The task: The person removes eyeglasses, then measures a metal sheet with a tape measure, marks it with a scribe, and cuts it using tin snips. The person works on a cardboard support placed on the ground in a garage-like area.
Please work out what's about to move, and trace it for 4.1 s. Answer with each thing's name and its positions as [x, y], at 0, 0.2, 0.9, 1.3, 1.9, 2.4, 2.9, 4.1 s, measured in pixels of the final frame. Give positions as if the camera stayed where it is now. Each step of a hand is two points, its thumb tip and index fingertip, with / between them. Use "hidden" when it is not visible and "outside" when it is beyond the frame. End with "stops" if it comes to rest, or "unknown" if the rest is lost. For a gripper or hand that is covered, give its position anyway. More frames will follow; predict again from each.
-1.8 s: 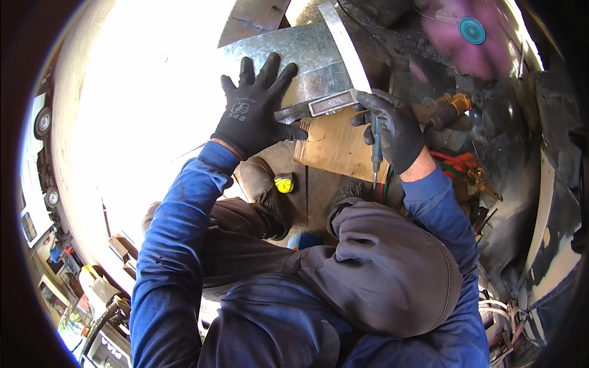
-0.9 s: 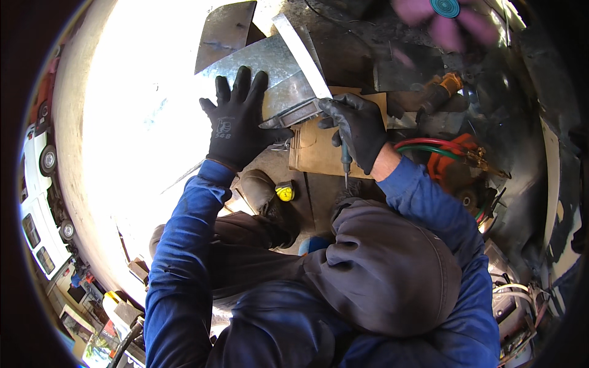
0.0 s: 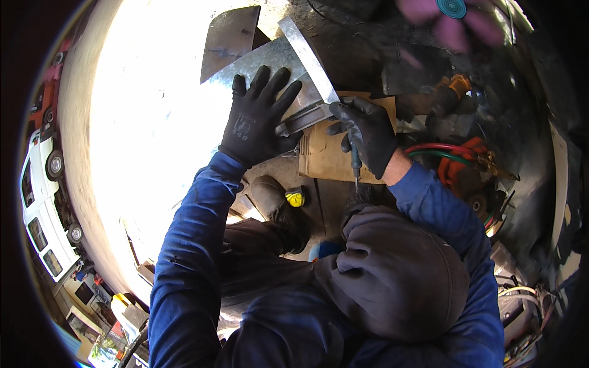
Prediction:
steel try square: [316, 72] [314, 73] [315, 75] [288, 62] [256, 73] [279, 54] [272, 53] [286, 44]
teal-handled scribe: [355, 160] [353, 161] [358, 161] [360, 164] [366, 167] [366, 165] [367, 163] [351, 139]
left hand: [295, 130]/[300, 82] [295, 131]/[298, 84] [293, 134]/[298, 90] [253, 115]/[256, 89] [187, 84]/[204, 84] [224, 48]/[229, 47] [214, 49]/[218, 47] [222, 35]/[228, 33]
right hand: [336, 106]/[330, 106] [331, 107]/[326, 104] [328, 117]/[324, 102] [323, 122]/[321, 99] [321, 115]/[320, 106] [319, 113]/[317, 92] [317, 109]/[317, 101] [329, 95]/[320, 92]

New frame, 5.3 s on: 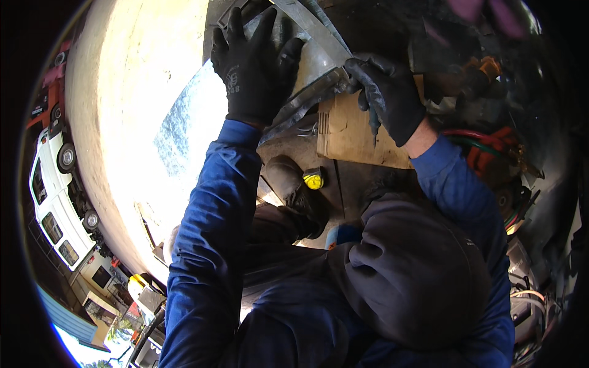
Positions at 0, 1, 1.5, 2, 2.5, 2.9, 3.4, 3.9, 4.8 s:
steel try square: [308, 22] [296, 16] [274, 18] [272, 20] [271, 20] [252, 27] stops
teal-handled scribe: [375, 120] [365, 121] [357, 119] [358, 120] [356, 118] [347, 114] [350, 112] [378, 59] [356, 31]
left hand: [293, 38]/[278, 9] [318, 87]/[332, 55] [304, 86]/[320, 57] [302, 89]/[320, 60] [300, 90]/[318, 59] [285, 91]/[302, 58] [288, 92]/[304, 57] [288, 92]/[304, 57] [296, 89]/[305, 55]
right hand: [355, 65]/[347, 67] [348, 69]/[336, 66] [334, 67]/[323, 65] [329, 66]/[319, 60] [328, 63]/[319, 61] [316, 60]/[306, 62] [318, 62]/[308, 64] [401, 38]/[391, 17] [384, 48]/[378, 26]

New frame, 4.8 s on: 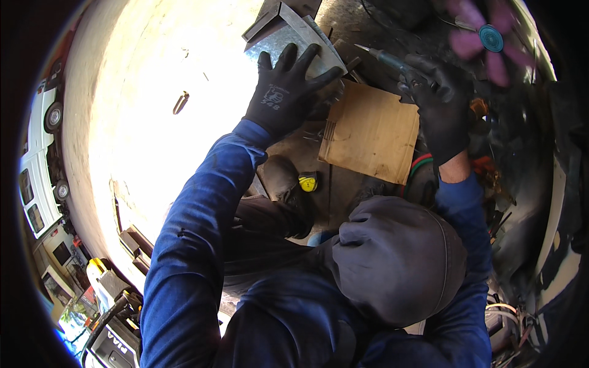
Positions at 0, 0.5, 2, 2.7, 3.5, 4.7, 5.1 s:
steel try square: [305, 31] [304, 31] [305, 30] [305, 31] [291, 19] [221, 47] [157, 52]
teal-handled scribe: [391, 61] [355, 56] [359, 71] [355, 67] hidden [361, 173] [361, 173]
galvanized metal sheet: [254, 92] [254, 92] [254, 92] [254, 92] [254, 92] [254, 92] [248, 116]
left hand: [322, 95]/[340, 69] [321, 96]/[341, 68] [324, 96]/[341, 69] [326, 98]/[341, 67] [319, 66]/[330, 41] [221, 30]/[213, 24] [124, 42]/[111, 33]
right hand: [409, 79]/[408, 62] [376, 77]/[369, 54] [386, 100]/[367, 69] [380, 90]/[364, 62] [385, 177]/[379, 169] [336, 99]/[352, 57] [335, 96]/[349, 62]

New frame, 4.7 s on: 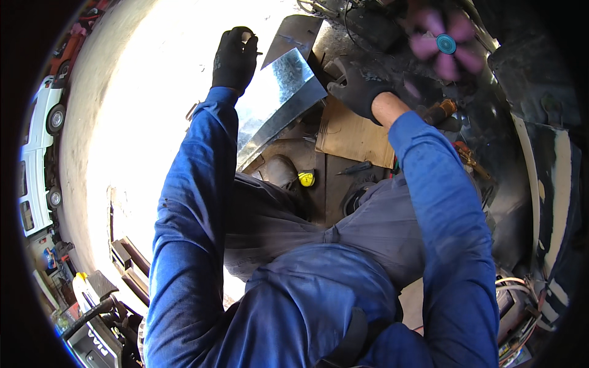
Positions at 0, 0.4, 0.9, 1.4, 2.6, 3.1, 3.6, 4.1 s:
steel try square: [254, 50] [235, 29] [272, 104] [296, 101] [345, 81] [321, 94] stops
galvanized metal sheet: [255, 109] [260, 114] [254, 118] [267, 117] [267, 88] [274, 86] [280, 81] [281, 81]
left hand: [256, 38]/[251, 33] [216, 16]/[211, 6] [246, 46]/[253, 45] [276, 68]/[278, 71] [283, 63]/[265, 56] [288, 59]/[282, 47] [318, 92]/[321, 66] [321, 95]/[323, 64]
right hand: [331, 91]/[341, 65] [329, 95]/[339, 72] [319, 94]/[323, 85] [305, 112]/[320, 72] [350, 85]/[354, 85] [329, 109]/[328, 94] [328, 107]/[333, 93] [326, 108]/[335, 99]

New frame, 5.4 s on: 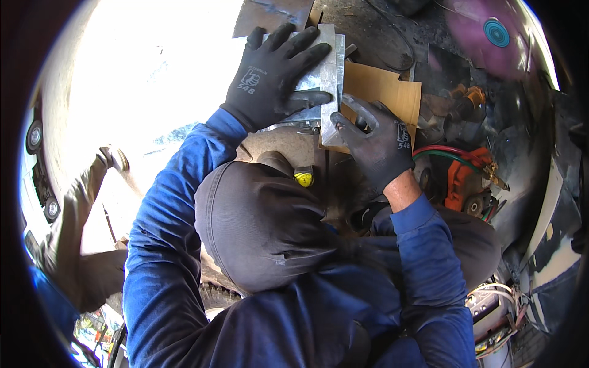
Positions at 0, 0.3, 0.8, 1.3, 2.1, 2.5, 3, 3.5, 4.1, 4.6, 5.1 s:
teal-handled scribe: hidden hidden hidden hidden hidden hidden hidden [381, 83] [356, 45] [363, 80] [374, 64]
right hand: [336, 122]/[347, 102] [340, 120]/[348, 96] [342, 121]/[350, 99] [337, 118]/[345, 99] [379, 140]/[376, 138] [351, 167]/[350, 156] [333, 184]/[329, 175] [392, 101]/[381, 81] [364, 56]/[370, 42] [376, 92]/[376, 71] [379, 77]/[379, 52]

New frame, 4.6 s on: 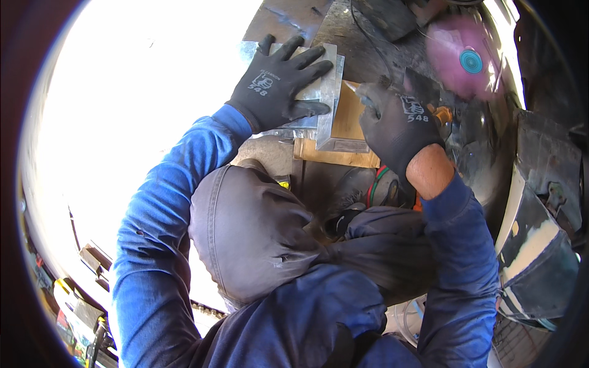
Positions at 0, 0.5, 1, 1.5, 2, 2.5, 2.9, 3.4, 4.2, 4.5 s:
steel try square: [327, 101] [327, 102] [326, 100] [326, 100] [327, 102] [326, 102] [324, 103] [324, 98] [424, 166] hidden
teal-handled scribe: [364, 98] [372, 85] [357, 81] [351, 96] [351, 76] [348, 111] [344, 207] hidden hidden hidden
galvanized metal sheet: [260, 88] [260, 88] [260, 88] [260, 88] [260, 88] [260, 88] [260, 88] [257, 99] [220, 112] [225, 121]
left hand: [325, 108]/[328, 60] [322, 108]/[328, 62] [321, 109]/[328, 62] [324, 110]/[329, 61] [324, 109]/[330, 62] [322, 106]/[328, 62] [319, 101]/[326, 59] [312, 102]/[321, 51] [281, 84]/[261, 62] [255, 82]/[241, 66]
right hand: [368, 110]/[367, 91] [372, 97]/[372, 76] [363, 97]/[363, 82] [356, 117]/[357, 97] [356, 100]/[356, 87] [355, 140]/[356, 124] [348, 214]/[346, 198] [342, 147]/[348, 118] [410, 204]/[413, 189] [377, 197]/[383, 188]

